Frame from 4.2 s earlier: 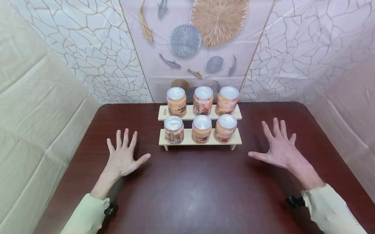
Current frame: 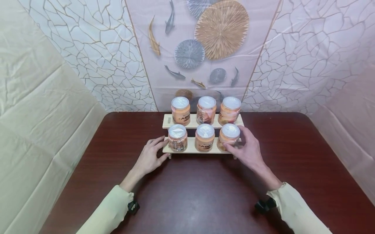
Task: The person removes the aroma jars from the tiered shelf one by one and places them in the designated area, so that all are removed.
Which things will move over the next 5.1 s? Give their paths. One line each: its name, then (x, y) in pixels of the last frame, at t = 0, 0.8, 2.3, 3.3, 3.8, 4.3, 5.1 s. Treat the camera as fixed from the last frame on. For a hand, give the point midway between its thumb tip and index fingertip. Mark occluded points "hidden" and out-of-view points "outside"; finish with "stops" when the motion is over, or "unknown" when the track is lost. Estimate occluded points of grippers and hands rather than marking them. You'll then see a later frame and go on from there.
orange aroma jar with yellow and red label: (229, 137) (244, 136) (258, 135) (255, 137) stops
right hand: (233, 137) (250, 135) (265, 133) (260, 136) (261, 133) (253, 132) (230, 138)

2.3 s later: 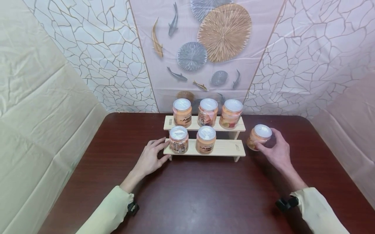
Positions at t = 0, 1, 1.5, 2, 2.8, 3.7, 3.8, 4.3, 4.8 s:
right hand: (266, 136) (261, 138) (262, 136) (255, 134) (232, 140) (216, 140) (215, 140) (212, 140) (210, 138)

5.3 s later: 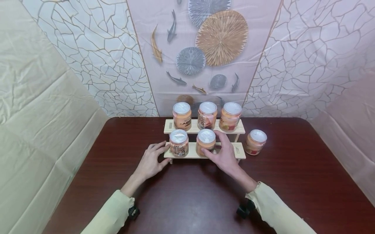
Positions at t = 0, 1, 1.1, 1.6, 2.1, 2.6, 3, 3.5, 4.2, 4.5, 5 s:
orange aroma jar with black lettering: (206, 143) (218, 143) (220, 143) (235, 140) (251, 135) (266, 131) (274, 129) (281, 128) (286, 131) (286, 134) (282, 138)
right hand: (210, 141) (223, 140) (225, 140) (241, 137) (257, 132) (273, 128) (281, 127) (287, 126) (293, 129) (293, 131) (289, 135)

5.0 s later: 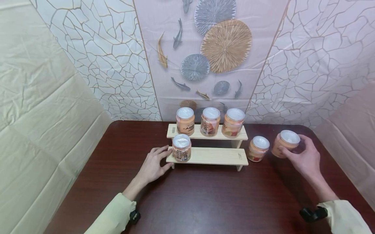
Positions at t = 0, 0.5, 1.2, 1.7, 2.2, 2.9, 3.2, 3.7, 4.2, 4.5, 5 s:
orange aroma jar with black lettering: (285, 144) (282, 147) (278, 150) stops
right hand: (292, 142) (288, 146) (285, 148) (283, 150) (285, 148) (237, 145) (218, 147) (204, 148) (196, 148) (193, 148) (190, 147)

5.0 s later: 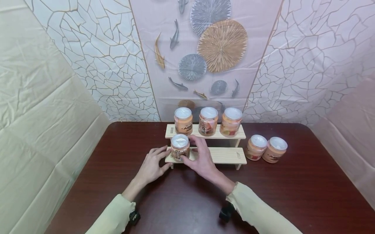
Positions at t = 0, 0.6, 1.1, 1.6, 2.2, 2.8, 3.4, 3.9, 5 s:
orange aroma jar with brown picture label: (180, 148) (180, 148) (180, 148) (180, 147) (187, 147) (199, 146) (216, 145) (230, 145) (265, 138)
right hand: (188, 146) (185, 146) (184, 145) (185, 145) (191, 144) (203, 144) (221, 143) (236, 143) (273, 135)

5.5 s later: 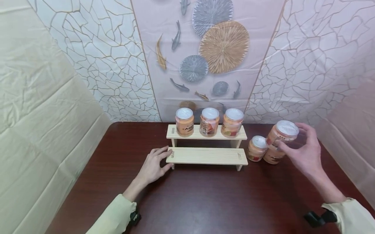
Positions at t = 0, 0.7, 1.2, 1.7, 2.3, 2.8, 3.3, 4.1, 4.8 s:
orange aroma jar with brown picture label: (282, 136) (298, 135) (307, 137) (307, 144) (300, 151) (296, 153) (295, 154) (298, 153) (298, 153)
right hand: (289, 134) (304, 133) (313, 133) (314, 140) (309, 148) (305, 150) (302, 151) (304, 146) (269, 131)

